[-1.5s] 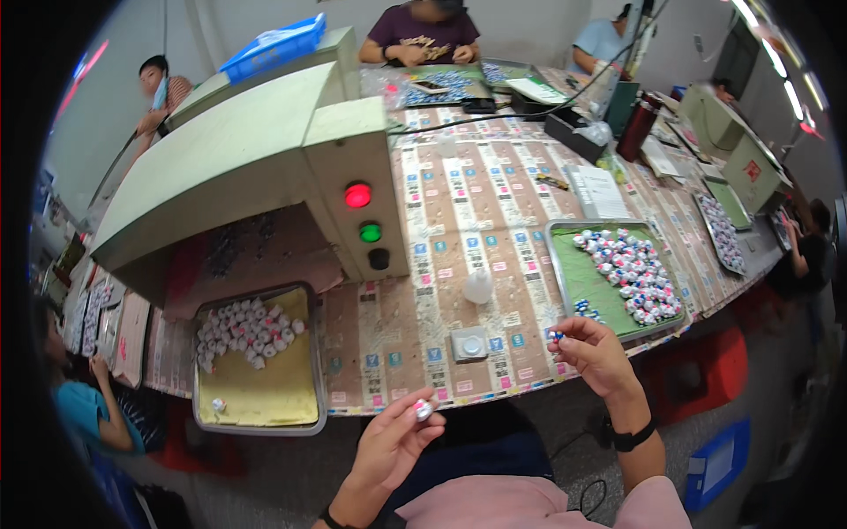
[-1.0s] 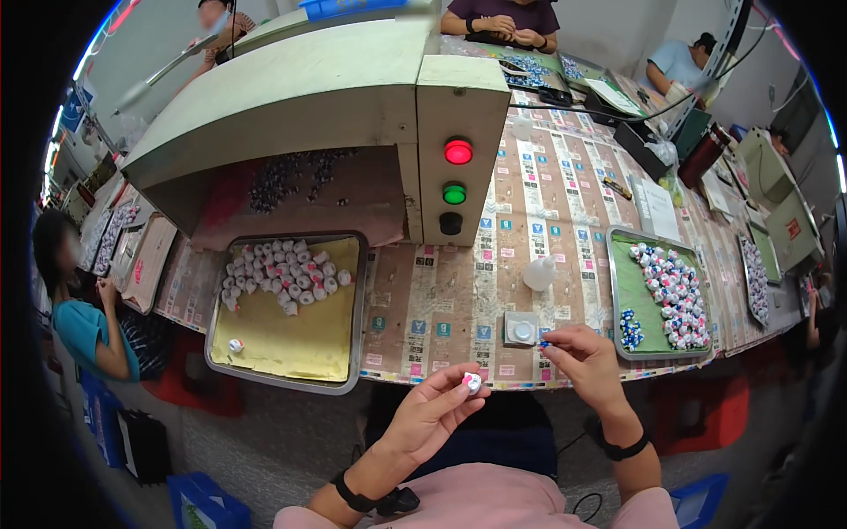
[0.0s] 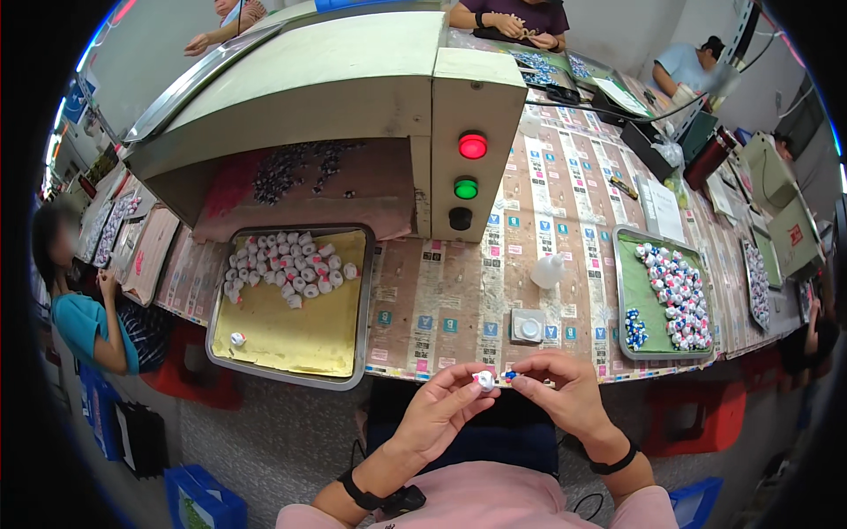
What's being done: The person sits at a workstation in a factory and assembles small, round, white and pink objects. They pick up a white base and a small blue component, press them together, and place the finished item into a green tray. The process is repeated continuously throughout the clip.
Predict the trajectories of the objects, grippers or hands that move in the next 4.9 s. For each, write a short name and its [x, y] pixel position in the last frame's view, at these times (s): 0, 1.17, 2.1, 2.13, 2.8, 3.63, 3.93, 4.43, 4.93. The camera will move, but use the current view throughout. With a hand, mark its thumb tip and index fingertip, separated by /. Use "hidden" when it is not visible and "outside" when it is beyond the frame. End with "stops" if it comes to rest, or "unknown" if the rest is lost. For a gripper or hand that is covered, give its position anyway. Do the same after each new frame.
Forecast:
white and pink round toy head: [484, 381] [497, 392] [515, 402] [538, 390] [658, 318] hidden hidden hidden hidden
small blue toy body: [510, 376] [511, 396] [529, 399] [550, 388] hidden hidden hidden hidden hidden
white and pink round toy head: hidden hidden hidden hidden hidden hidden hidden [395, 380] [474, 395]
small blue toy body: hidden hidden hidden hidden hidden [597, 361] [560, 369] [561, 347] [543, 328]
left hand: [475, 385]/[483, 368] [489, 399]/[496, 383] [491, 419]/[496, 396] [492, 419]/[496, 395] [308, 364]/[307, 347] [294, 352]/[277, 319] [309, 321]/[306, 298] [385, 378]/[398, 368] [464, 394]/[480, 377]
right hand: [519, 381]/[516, 368] [511, 400]/[512, 389] [543, 406]/[539, 393] [554, 399]/[550, 385] [650, 320]/[654, 312] [599, 370]/[600, 355] [560, 377]/[563, 360] [562, 355]/[563, 340] [549, 334]/[548, 321]

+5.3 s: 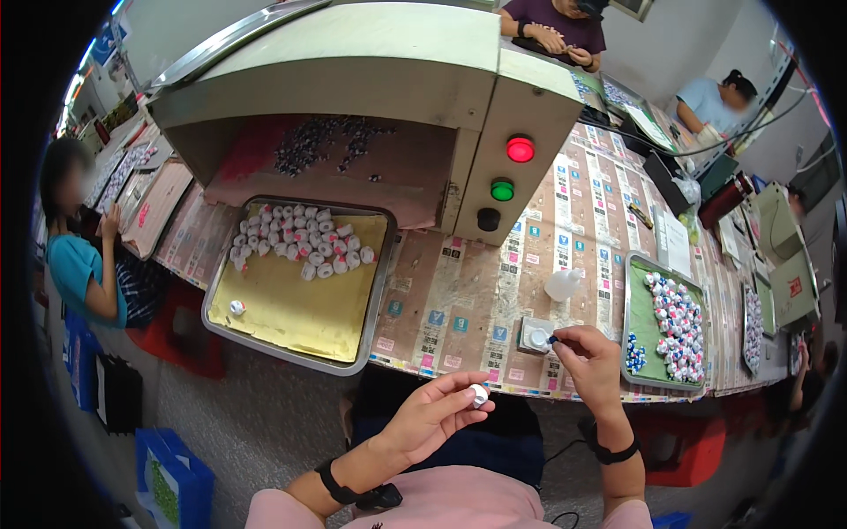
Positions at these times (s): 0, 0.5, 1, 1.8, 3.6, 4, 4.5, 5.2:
small blue toy body: [553, 340] [549, 355] [557, 346] [537, 357] hidden hidden hidden hidden
white and pink round toy head: [237, 308] [237, 308] [237, 308] [237, 308] [237, 308] [263, 326] [314, 355] [407, 397]
left hand: [469, 391]/[485, 377] [464, 391]/[482, 375] [472, 400]/[486, 378] [475, 397]/[486, 379] [248, 335]/[233, 307] [254, 285]/[235, 248] [264, 261]/[259, 245] [420, 359]/[434, 342]
right hand: [559, 347]/[559, 334] [558, 361]/[555, 347] [560, 353]/[560, 340] [543, 367]/[545, 355] [671, 367]/[674, 360] [658, 366]/[658, 361] [645, 382]/[647, 375] [639, 360]/[640, 353]

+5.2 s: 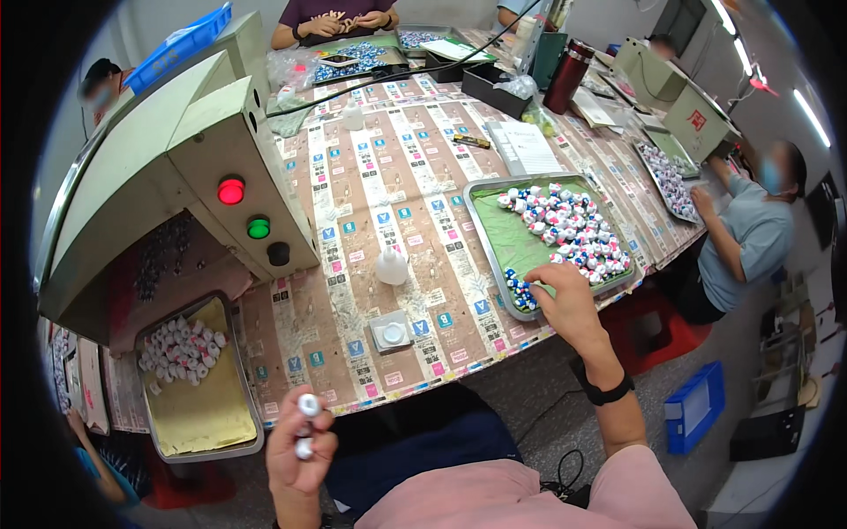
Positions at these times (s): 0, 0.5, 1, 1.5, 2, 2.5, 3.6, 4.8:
white and pink round toy head: [304, 448] [359, 447] [357, 445] [351, 443] [351, 442] [347, 451] [364, 448] [376, 458]
white and pink round toy head: [308, 405] [377, 413] [373, 407] [373, 400] [372, 398] [368, 409] [390, 403] [466, 354]
small blue toy body: hidden hidden [524, 286] [446, 359] [441, 337] [403, 330] [393, 403] [480, 356]
white and pink round toy head: hidden hidden hidden hidden hidden hidden [364, 422] [386, 431]
left hand: [295, 410]/[302, 387] [367, 416]/[376, 398] [357, 409]/[369, 393] [361, 407]/[367, 391] [363, 400]/[371, 386] [361, 411]/[368, 396] [379, 409]/[383, 392] [383, 419]/[402, 406]
right hand: [536, 290]/[533, 281] [522, 295]/[522, 286] [526, 294]/[518, 280] [448, 371]/[440, 356] [439, 350]/[431, 329] [413, 333]/[404, 321] [406, 408]/[394, 392] [491, 355]/[486, 343]

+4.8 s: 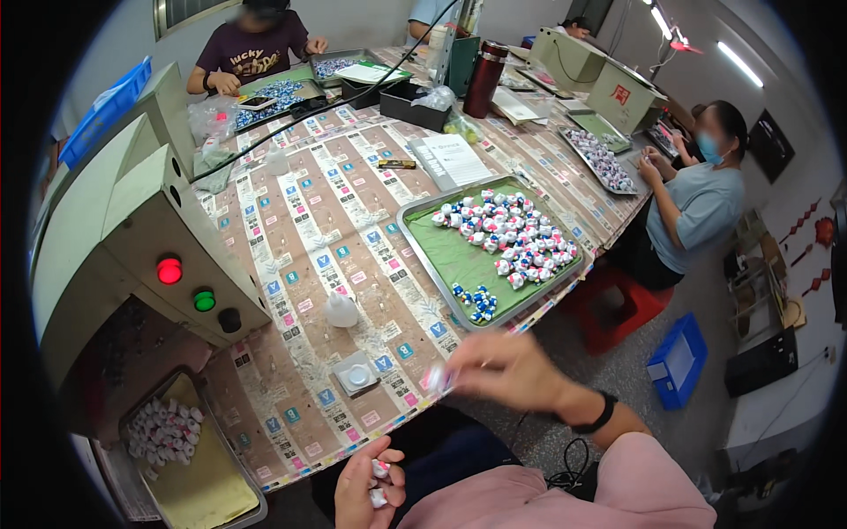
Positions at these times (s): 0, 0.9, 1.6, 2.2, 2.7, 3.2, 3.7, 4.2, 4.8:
white and pink round toy head: [377, 497] hidden [384, 520] [383, 512] [381, 492] [384, 490] [379, 495] [377, 495] [365, 469]
white and pink round toy head: [380, 468] hidden [390, 490] [389, 478] [385, 447] [389, 447] [382, 454] [377, 450] [383, 445]
small blue toy body: hidden hidden hidden hidden [424, 389] [413, 388] [371, 370] [367, 367] [390, 439]
right hand: [460, 375]/[452, 364] [529, 301]/[523, 293] [466, 328]/[460, 319] [472, 292]/[468, 280] [432, 379]/[415, 380] [421, 385]/[404, 378] [381, 372]/[370, 361] [378, 368]/[371, 363] [398, 442]/[389, 430]

